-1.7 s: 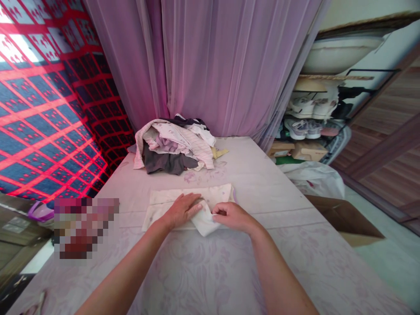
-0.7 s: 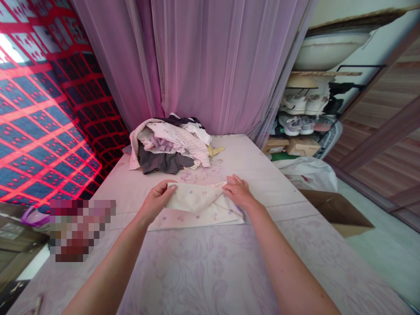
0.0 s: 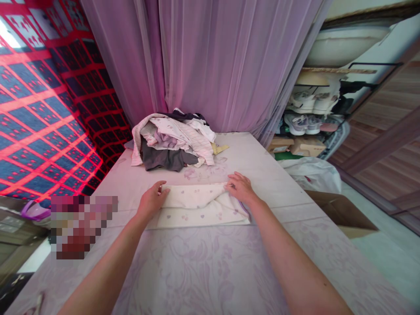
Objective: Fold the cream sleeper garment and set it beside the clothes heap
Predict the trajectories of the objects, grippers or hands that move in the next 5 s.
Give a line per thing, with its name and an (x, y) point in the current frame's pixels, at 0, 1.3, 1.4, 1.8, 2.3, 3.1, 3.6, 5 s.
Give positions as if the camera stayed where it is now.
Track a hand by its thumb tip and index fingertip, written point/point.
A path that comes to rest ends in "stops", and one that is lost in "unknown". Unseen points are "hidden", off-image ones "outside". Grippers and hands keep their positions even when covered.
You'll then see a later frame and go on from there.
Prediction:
left hand: (168, 189)/(166, 182) (157, 186)/(158, 188) (157, 186)/(158, 188) (178, 194)/(181, 186) (180, 196)/(183, 189) (196, 204)/(197, 197) (200, 197)/(201, 199) (188, 200)/(183, 188)
right hand: (226, 187)/(227, 187) (231, 183)/(231, 186) (231, 183)/(232, 184) (228, 180)/(226, 183) (218, 186)/(220, 188) (220, 183)/(220, 182) (221, 182)/(222, 182) (211, 197)/(210, 186)

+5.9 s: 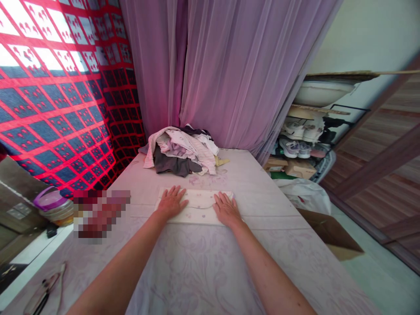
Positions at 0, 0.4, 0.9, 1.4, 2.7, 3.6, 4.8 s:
left hand: (188, 201)/(185, 191) (168, 206)/(168, 197) (166, 214)/(166, 206) (190, 211)/(196, 203) (196, 202)/(197, 200) (182, 190)/(180, 190) (209, 215)/(216, 211)
right hand: (213, 204)/(213, 195) (216, 204)/(214, 197) (215, 210)/(212, 202) (208, 205)/(205, 206) (212, 199)/(209, 201) (218, 195)/(215, 195) (231, 208)/(226, 206)

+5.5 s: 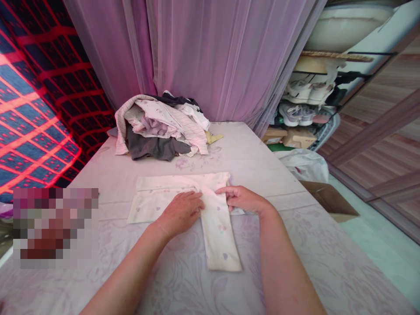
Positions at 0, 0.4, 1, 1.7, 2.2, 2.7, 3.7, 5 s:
cream patterned sleeper garment: (196, 199) (194, 200) (193, 200) (189, 198) (188, 197) (186, 194) (184, 194) (188, 195)
left hand: (195, 213)/(203, 211) (222, 236)/(226, 216) (235, 235)/(219, 226) unknown
right hand: (228, 205)/(215, 196) (223, 201)/(214, 196) (222, 195)/(215, 191) (224, 192)/(210, 188) (220, 186)/(214, 185) (214, 173)/(212, 173) (215, 170)/(212, 170) (222, 182)/(213, 180)

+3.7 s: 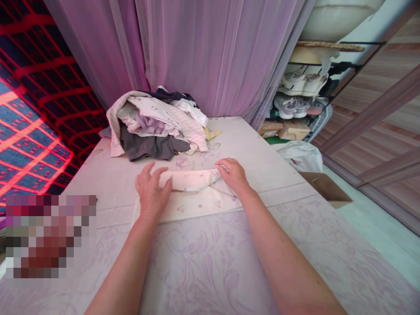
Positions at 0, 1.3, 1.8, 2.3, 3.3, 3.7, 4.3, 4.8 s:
left hand: (172, 180)/(169, 172) (197, 190)/(200, 184) (200, 192)/(202, 189) (154, 180)/(148, 178) (152, 193)/(155, 185) (154, 190)/(157, 184) (192, 192)/(189, 179) (180, 189)/(173, 177)
right hand: (218, 167)/(214, 167) (224, 178)/(215, 177) (217, 176)/(215, 176) (215, 177)/(215, 176) (207, 181)/(204, 183) (210, 180)/(209, 177) (197, 183)/(198, 173) (205, 180)/(215, 171)

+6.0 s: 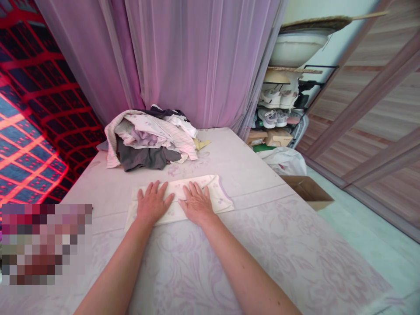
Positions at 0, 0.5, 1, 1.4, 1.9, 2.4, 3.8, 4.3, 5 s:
left hand: (172, 194)/(166, 184) (171, 194)/(165, 183) (165, 207)/(159, 195) (166, 207)/(160, 195) (164, 208)/(159, 197) (162, 221)/(160, 209) (191, 200)/(192, 199) (197, 202)/(196, 191) (163, 213)/(157, 199)
right hand: (179, 201)/(183, 187) (207, 201)/(206, 188) (208, 200)/(208, 186) (180, 198)/(180, 187) (210, 199)/(210, 189) (234, 214)/(232, 204) (217, 177)/(213, 172) (199, 189)/(197, 181) (200, 187)/(202, 179)

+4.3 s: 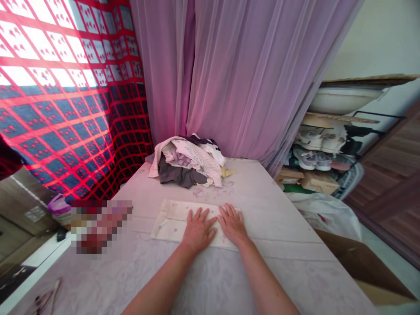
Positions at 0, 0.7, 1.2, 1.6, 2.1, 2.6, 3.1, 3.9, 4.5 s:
left hand: (215, 230)/(216, 218) (183, 230)/(180, 214) (181, 230)/(179, 215) (157, 222)/(161, 220) (170, 228)/(167, 228) (168, 227)/(167, 231) (167, 226)/(166, 224) (164, 224)/(168, 213) (164, 226)/(169, 216)
right hand: (219, 217)/(218, 208) (220, 215)/(223, 208) (211, 226)/(213, 213) (217, 229)/(214, 223) (236, 230)/(232, 225) (235, 232)/(231, 227) (239, 228)/(236, 225) (192, 225)/(193, 215) (222, 213)/(219, 213)

